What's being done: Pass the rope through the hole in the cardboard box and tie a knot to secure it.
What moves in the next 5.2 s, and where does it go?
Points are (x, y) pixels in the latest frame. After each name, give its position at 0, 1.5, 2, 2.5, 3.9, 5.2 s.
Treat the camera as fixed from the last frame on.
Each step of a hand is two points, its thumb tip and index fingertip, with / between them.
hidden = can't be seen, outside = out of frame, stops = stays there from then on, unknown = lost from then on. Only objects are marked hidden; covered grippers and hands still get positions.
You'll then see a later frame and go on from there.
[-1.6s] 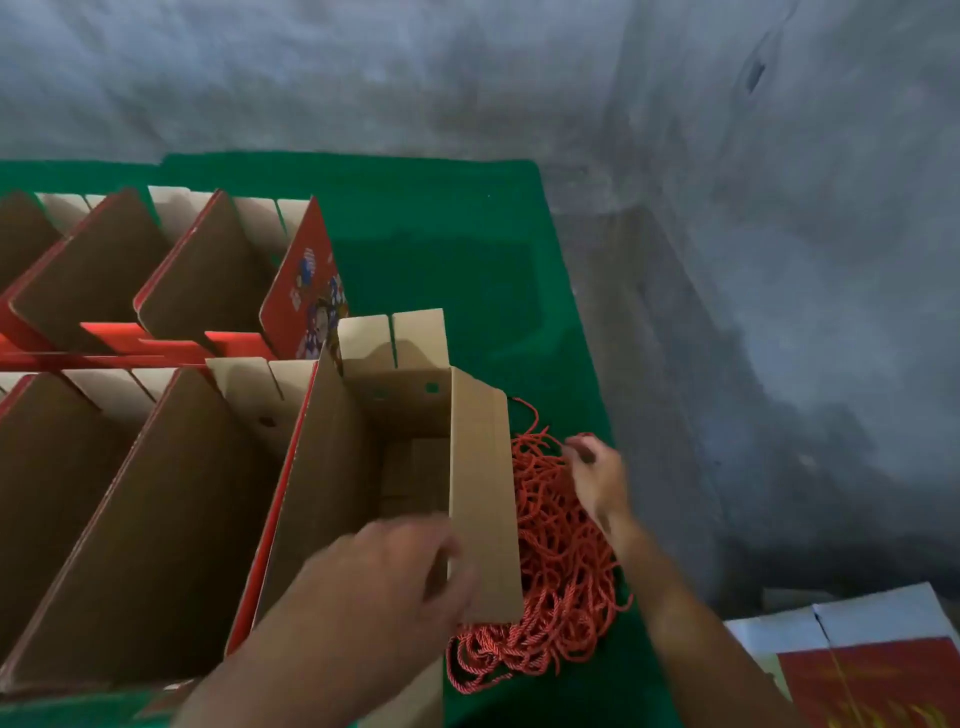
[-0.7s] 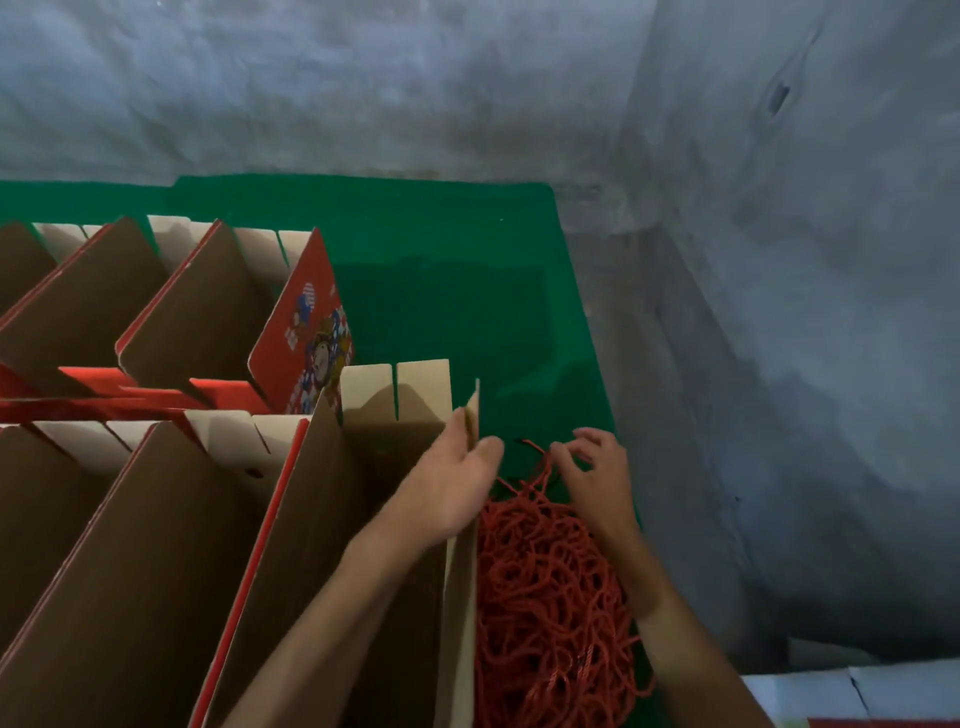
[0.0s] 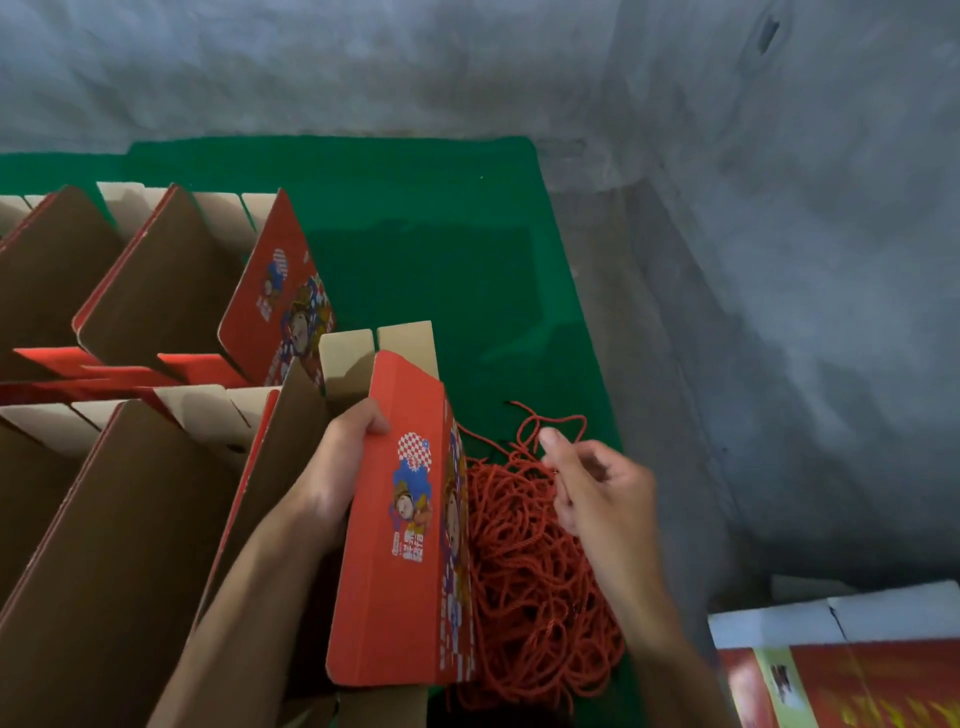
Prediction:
short red rope: (518, 447) hidden hidden (543, 400) (480, 518) (500, 547)

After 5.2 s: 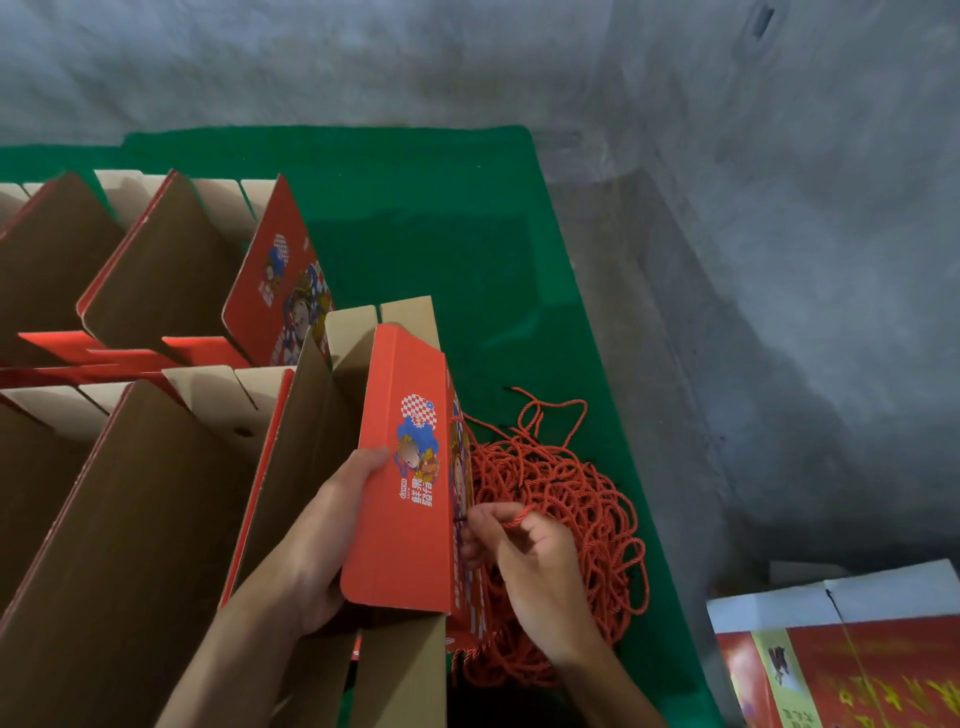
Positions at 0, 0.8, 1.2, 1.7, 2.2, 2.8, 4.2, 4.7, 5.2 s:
red cardboard fruit box: (382, 498) (396, 491) (400, 495) (396, 487) (452, 383) (496, 419) (449, 483) (439, 478) (441, 474)
short red rope: (507, 518) (428, 506) (425, 509) (425, 509) (515, 319) hidden hidden hidden hidden
short red rope: hidden hidden hidden (531, 375) (577, 366) (640, 352) (547, 428) (519, 416) (486, 329)
left hand: (392, 451)/(416, 470) (407, 496)/(419, 501) (350, 447)/(362, 403) (322, 382)/(306, 333) (294, 230)/(327, 237) (479, 293)/(449, 300) (447, 387)/(459, 371) (432, 386)/(440, 361) (478, 355)/(494, 382)
right hand: (476, 510)/(469, 518) (513, 478)/(506, 507) (562, 424)/(567, 392) (517, 362)/(524, 401) (574, 376)/(556, 385) (645, 360)/(623, 354) (521, 415)/(522, 427) (527, 404)/(511, 394) (508, 329)/(491, 304)

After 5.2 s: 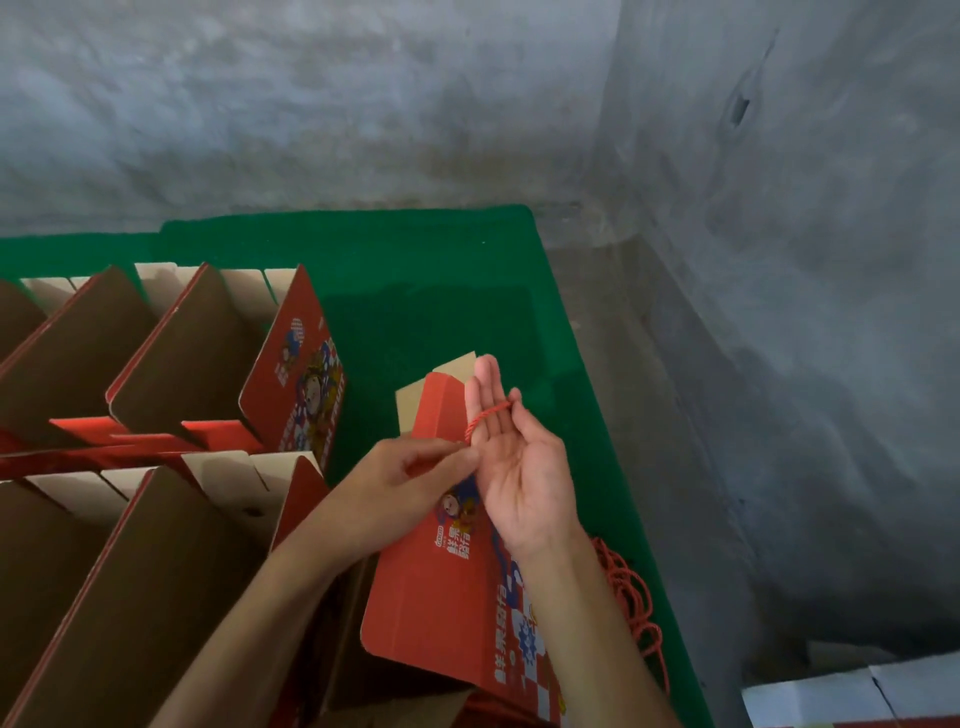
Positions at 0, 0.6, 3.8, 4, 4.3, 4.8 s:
red cardboard fruit box: (442, 570) (442, 570) hidden (439, 546) stops
short red rope: (487, 414) (482, 415) (525, 452) (573, 390) (495, 456) (457, 387)
left hand: (479, 444)/(495, 469) (476, 468)/(483, 494) unknown
right hand: (509, 411)/(493, 386) (504, 390)/(489, 369) (577, 401)/(570, 400) (538, 393)/(517, 387) (451, 411)/(425, 405) (476, 386)/(427, 415)

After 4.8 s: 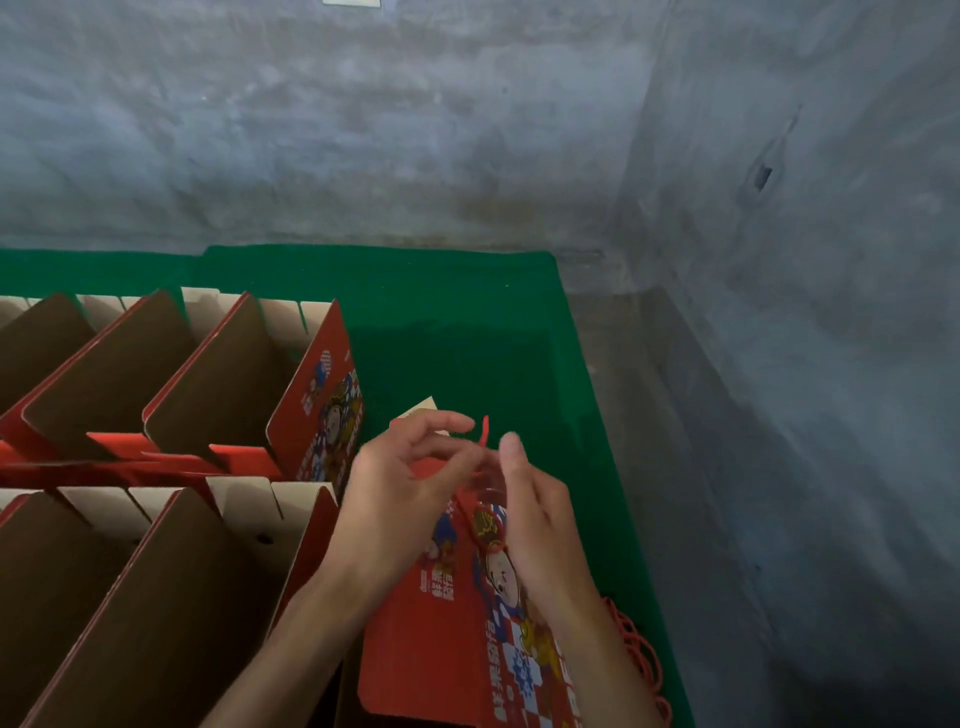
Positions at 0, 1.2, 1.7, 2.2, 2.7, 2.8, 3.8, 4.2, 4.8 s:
red cardboard fruit box: (450, 600) (440, 622) (453, 604) (463, 551) (498, 461) (489, 457) (482, 366) stops
red cardboard fruit box: (187, 608) (187, 608) (187, 608) (187, 608) (187, 608) (187, 608) (245, 620) (257, 635) (263, 652)
short red rope: hidden hidden (402, 558) (436, 493) (450, 426) (447, 418) (451, 330) stops
short red rope: (483, 438) (512, 614) (491, 599) (514, 476) (515, 406) (513, 403) (501, 322) stops
short red rope: hidden hidden hidden hidden hidden hidden (532, 534) (452, 490) (464, 577)
left hand: (479, 449)/(479, 429) (390, 541)/(439, 557) (483, 605)/(499, 547) (500, 532)/(530, 482) (485, 527)/(477, 481) (449, 516)/(435, 467) (396, 545)/(406, 465) (400, 499)/(421, 461) (393, 509)/(395, 533)
right hand: (501, 438)/(450, 461) (491, 623)/(488, 622) (498, 608)/(483, 592) (466, 643)/(511, 534) (548, 530)/(537, 553) (526, 542)/(516, 545) (526, 553)/(533, 552) (468, 482)/(458, 487) (479, 583)/(459, 552)

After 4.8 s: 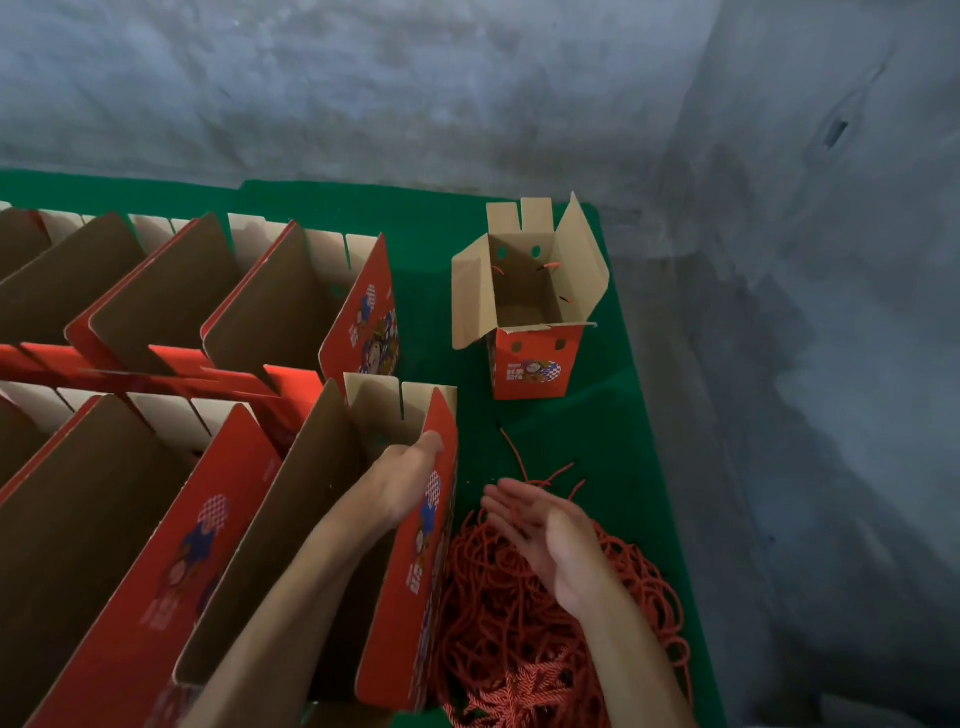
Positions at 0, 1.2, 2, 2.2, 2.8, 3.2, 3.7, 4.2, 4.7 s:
red cardboard fruit box: (330, 548) (335, 557) (338, 547) (338, 545) (335, 548) (336, 542) (328, 527) (340, 519) (343, 524)
short red rope: (502, 510) (479, 497) (466, 505) (469, 516) (497, 488) (468, 515) (449, 496) stops
left hand: (442, 437)/(439, 463) (424, 458)/(425, 474) unknown
right hand: (517, 517)/(498, 487) (467, 495)/(474, 487) (453, 509)/(449, 488) (486, 530)/(487, 550) (559, 496)/(561, 506) (480, 547)/(488, 555) (488, 553)/(497, 561) (447, 554)/(441, 564) (448, 559)/(444, 579)

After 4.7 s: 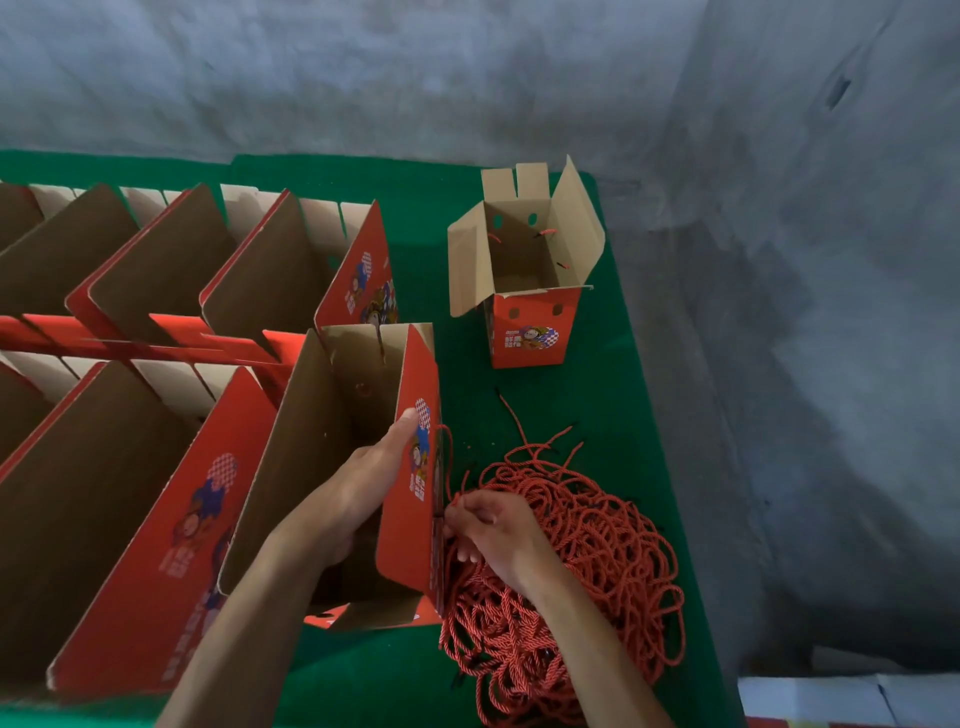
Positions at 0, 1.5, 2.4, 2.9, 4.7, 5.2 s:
red cardboard fruit box: (348, 477) (363, 478) (418, 484) (435, 433) (361, 486) (355, 485)
short red rope: (449, 458) (449, 450) hidden hidden (350, 436) (350, 437)
short red rope: hidden (534, 448) (589, 422) (586, 416) (474, 452) (464, 442)
left hand: (417, 410)/(430, 439) (337, 441)/(372, 398) (387, 396)/(398, 384) (456, 338)/(459, 328) (443, 398)/(454, 427) unknown
right hand: (450, 513)/(446, 531) (508, 465)/(524, 468) (598, 407)/(576, 425) (594, 415)/(574, 417) (462, 441)/(455, 454) (460, 437)/(448, 443)

